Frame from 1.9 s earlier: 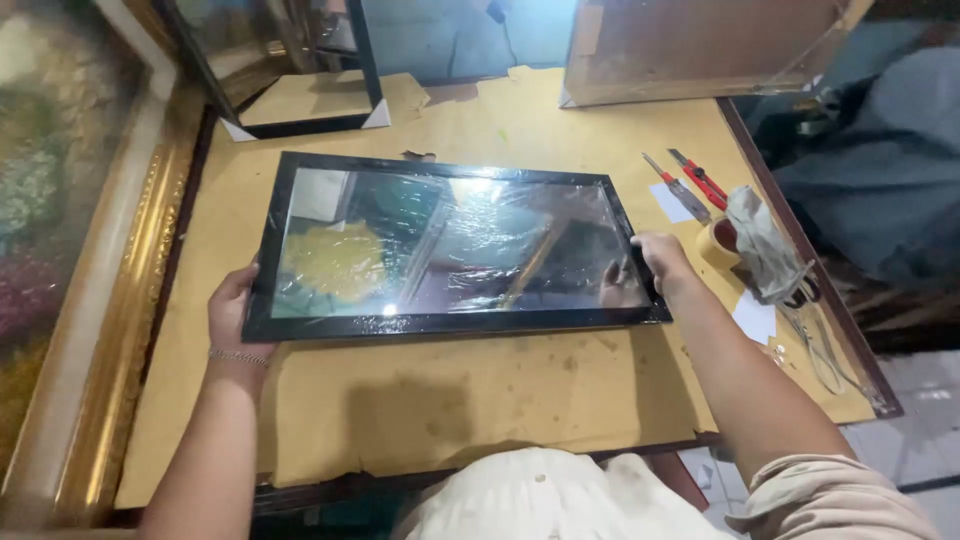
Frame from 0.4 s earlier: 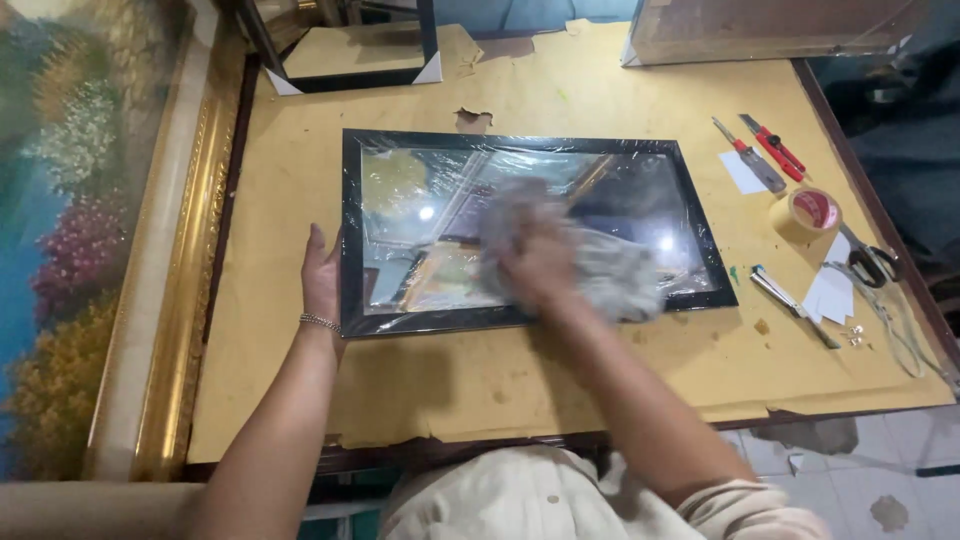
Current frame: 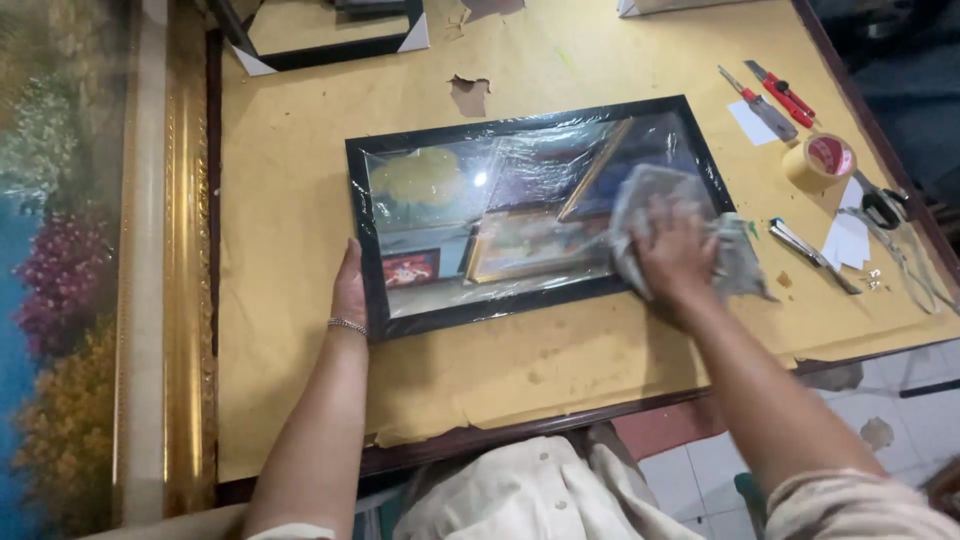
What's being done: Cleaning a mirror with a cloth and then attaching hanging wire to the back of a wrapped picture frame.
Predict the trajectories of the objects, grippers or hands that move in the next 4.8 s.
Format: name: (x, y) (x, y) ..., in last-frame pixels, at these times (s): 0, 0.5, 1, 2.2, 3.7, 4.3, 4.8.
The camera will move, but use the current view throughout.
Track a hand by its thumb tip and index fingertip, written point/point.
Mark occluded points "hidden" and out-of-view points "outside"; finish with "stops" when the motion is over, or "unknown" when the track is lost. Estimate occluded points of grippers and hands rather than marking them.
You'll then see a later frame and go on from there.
black-framed mirror wrapped in plastic: (537, 214) (543, 207) (545, 210) (550, 202) (527, 224) (556, 203) (544, 211)
grey cloth: (682, 237) (479, 300) (502, 257) (609, 137) (667, 122) (409, 160) (701, 229)
left hand: (360, 229)/(386, 227) (324, 245)/(372, 234) (323, 250)/(366, 236) (369, 242)/(380, 231) (371, 248)/(384, 238) (332, 249)/(365, 243) (337, 233)/(382, 217)
right hand: (635, 230)/(651, 202) (425, 345)/(408, 305) (406, 284)/(411, 237) (557, 132)/(563, 106) (622, 103)/(644, 83) (337, 188)/(328, 169) (653, 219)/(667, 196)

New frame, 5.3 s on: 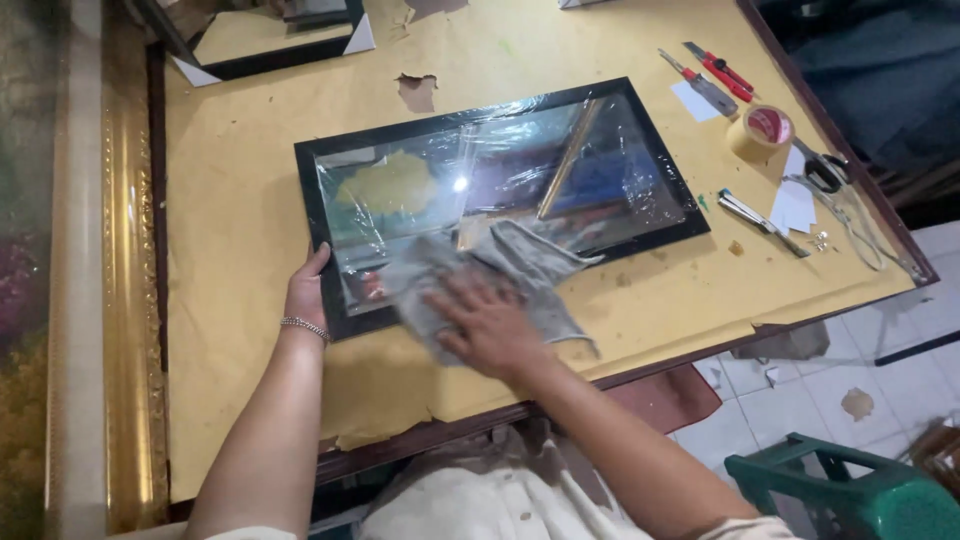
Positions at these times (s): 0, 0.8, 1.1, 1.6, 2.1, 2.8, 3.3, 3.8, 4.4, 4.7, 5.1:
black-framed mirror wrapped in plastic: (492, 202) (497, 200) (504, 193) (490, 192) (504, 201) (505, 200) (479, 184) (501, 194) (493, 198) stops
grey cloth: (487, 288) (553, 217) (601, 152) (447, 234) (487, 230) (538, 189) (388, 255) (509, 125) (391, 244) (624, 170) (449, 239)
left hand: (334, 248)/(328, 225) (300, 242)/(327, 232) (289, 246)/(319, 235) (263, 246)/(308, 220) (303, 298)/(318, 253) (346, 289)/(332, 261) (244, 248)/(312, 228) (334, 259)/(318, 232) (281, 239)/(323, 230) (271, 247)/(317, 226) (268, 241)/(318, 220)
right hand: (435, 337)/(422, 293) (502, 230)/(504, 195) (533, 131)/(551, 109) (397, 279)/(384, 237) (402, 246)/(412, 210) (468, 188)/(481, 163) (323, 308)/(301, 269) (454, 128)/(460, 105) (344, 293)/(321, 248) (576, 175)/(585, 150) (378, 264)/(381, 226)

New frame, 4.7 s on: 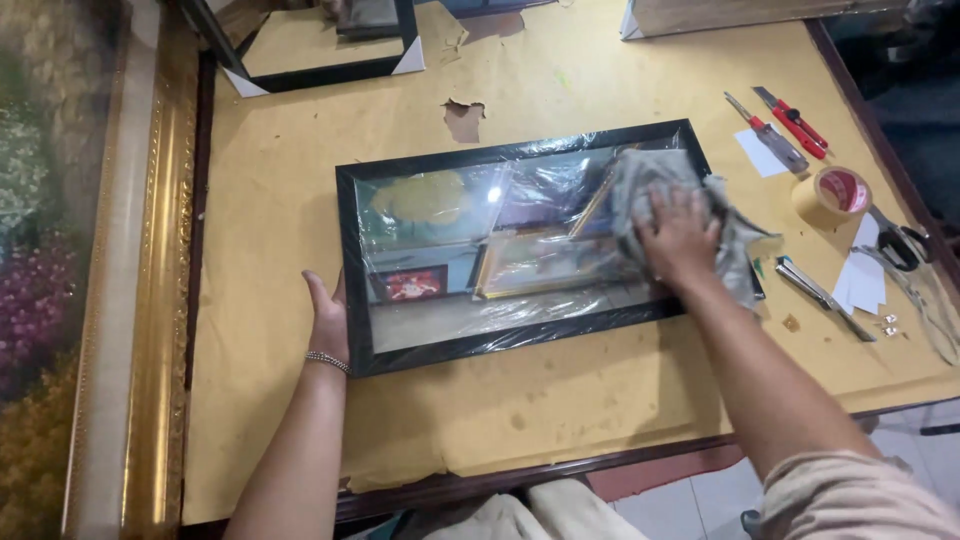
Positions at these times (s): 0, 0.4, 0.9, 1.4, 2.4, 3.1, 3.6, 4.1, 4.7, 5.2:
black-framed mirror wrapped in plastic: (537, 240) (539, 242) (526, 249) (525, 233) (541, 238) (546, 234) (543, 233) (545, 194) (531, 238) (525, 270)
grey cloth: (682, 222) (488, 278) (693, 289) (434, 330) (665, 201) (511, 171) (500, 200) (393, 87) (869, 152) (781, 151)
left hand: (309, 273)/(356, 251) (306, 270)/(357, 247) (298, 275)/(357, 248) (297, 292)/(355, 254) (291, 277)/(350, 250) (290, 281)/(351, 258) (369, 290)/(351, 257) (317, 247)/(297, 211) (308, 260)/(228, 220) (617, 195)/(552, 135)
right hand: (629, 221)/(641, 194) (414, 298)/(420, 257) (650, 295)/(665, 264) (376, 384)/(366, 336) (606, 198)/(621, 170) (460, 193)/(464, 158) (421, 203)/(433, 165) (266, 97)/(285, 14) (828, 116)/(858, 130) (650, 157)/(686, 119)

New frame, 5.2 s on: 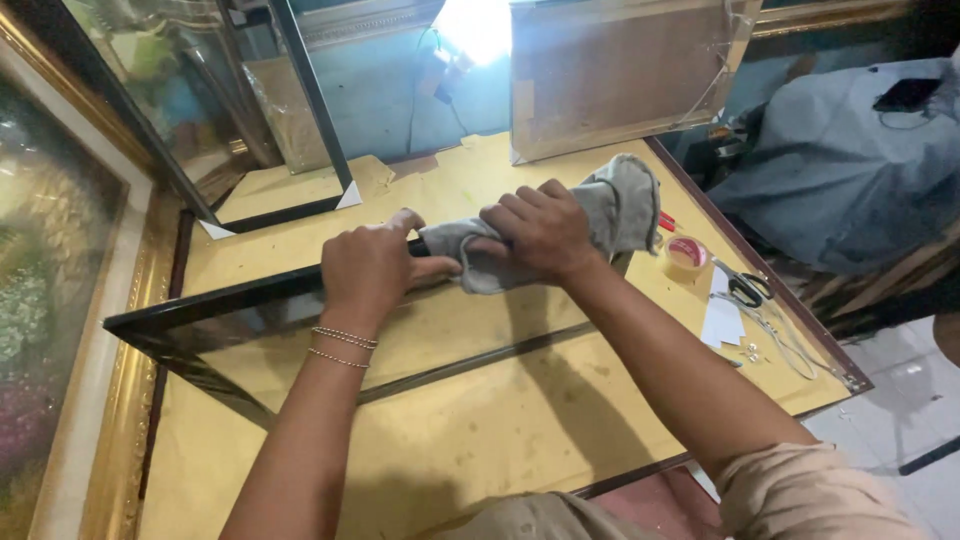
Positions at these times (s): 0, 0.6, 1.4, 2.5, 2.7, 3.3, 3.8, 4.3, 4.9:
black-framed mirror wrapped in plastic: (402, 327) (414, 313) (469, 257) (457, 160) (457, 168) (457, 169) (455, 85) (485, 189) (408, 254)
grey cloth: (547, 228) (555, 209) (683, 173) outside outside outside outside (424, 89) (583, 151)
left hand: (457, 268)/(413, 236) (449, 257)/(422, 246) (474, 213)/(427, 200) (325, 33)/(309, 23) (322, 13)/outside (333, 7)/outside outside (300, 53)/(290, 94) (168, 249)/(181, 257)
right hand: (467, 241)/(490, 217) (504, 210)/(517, 194) (702, 85)/(678, 117) outside outside outside outside (381, 52)/(405, 48) (550, 139)/(555, 128)

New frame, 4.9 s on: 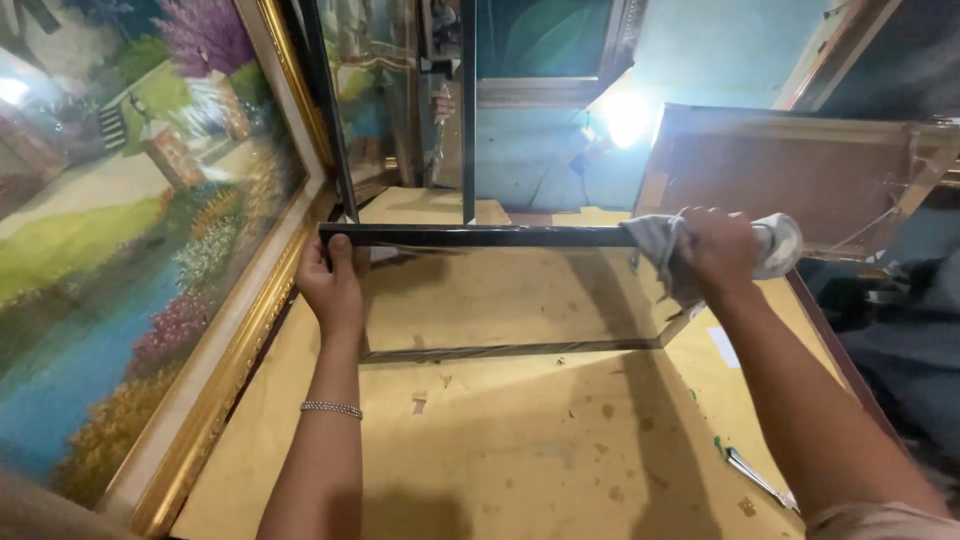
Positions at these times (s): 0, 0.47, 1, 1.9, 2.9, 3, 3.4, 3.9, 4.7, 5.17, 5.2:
black-framed mirror wrapped in plastic: (510, 295) (521, 303) (507, 296) (519, 296) (606, 249) (601, 245) (593, 212) (582, 198) (553, 365) (548, 357) (548, 357)
grey cloth: (705, 252) (478, 272) (725, 253) (719, 271) (631, 66) (639, 66) (884, 30) (754, 201) (627, 413) (590, 400) (566, 405)
left hand: (338, 234)/(344, 242) (336, 231)/(345, 248) (331, 231)/(340, 246) (336, 229)/(338, 244) (536, 96)/(542, 116) (521, 98)/(532, 130) (501, 91)/(515, 117) (435, 82)/(475, 90) (485, 410)/(458, 387) (476, 423)/(465, 387) (475, 422)/(463, 387)
right hand: (674, 232)/(682, 223) (434, 267)/(416, 240) (688, 230)/(694, 238) (681, 235)/(688, 241) (588, 3)/(614, 24) (606, 21)/(616, 17) (932, 35)/(882, 45) (810, 213)/(805, 217) (636, 406)/(642, 373) (599, 382)/(600, 360) (581, 398)/(574, 378)

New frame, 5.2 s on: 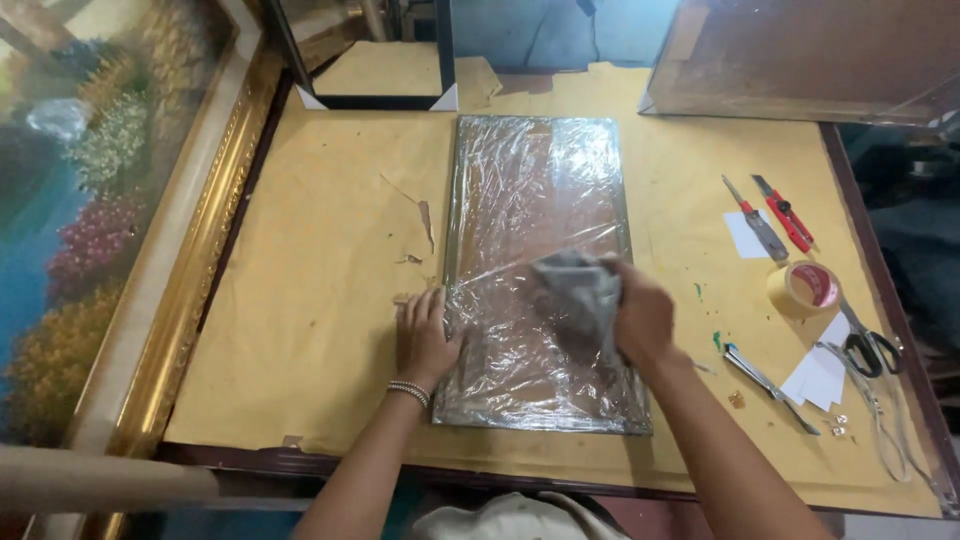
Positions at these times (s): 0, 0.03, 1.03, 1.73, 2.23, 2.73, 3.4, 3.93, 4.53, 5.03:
grey cloth: (582, 300) (555, 306) (616, 344) (854, 262) (723, 267) stops
small metal ring hanger: hidden hidden hidden hidden hidden (853, 416) (798, 398) (792, 391) (816, 397) (829, 388)
small screw: hidden hidden hidden hidden hidden hidden (847, 409) (823, 393) (828, 399) (837, 389)
left hand: (458, 326)/(445, 289) (457, 326)/(443, 289) (453, 317)/(435, 289) (513, 327)/(499, 288) (655, 396)/(672, 358) (782, 415)/(810, 393) (803, 403)/(793, 389) (790, 400)/(784, 388) (806, 406)/(804, 394) (821, 394)/(819, 384)
right hand: (593, 288)/(596, 262) (571, 306)/(565, 283) (578, 346)/(575, 306) (911, 250)/outside (905, 417)/(904, 403) (856, 429)/(863, 426) (848, 422)/(848, 412) (832, 402)/(836, 392) (829, 404)/(827, 395) (840, 394)/(839, 391)

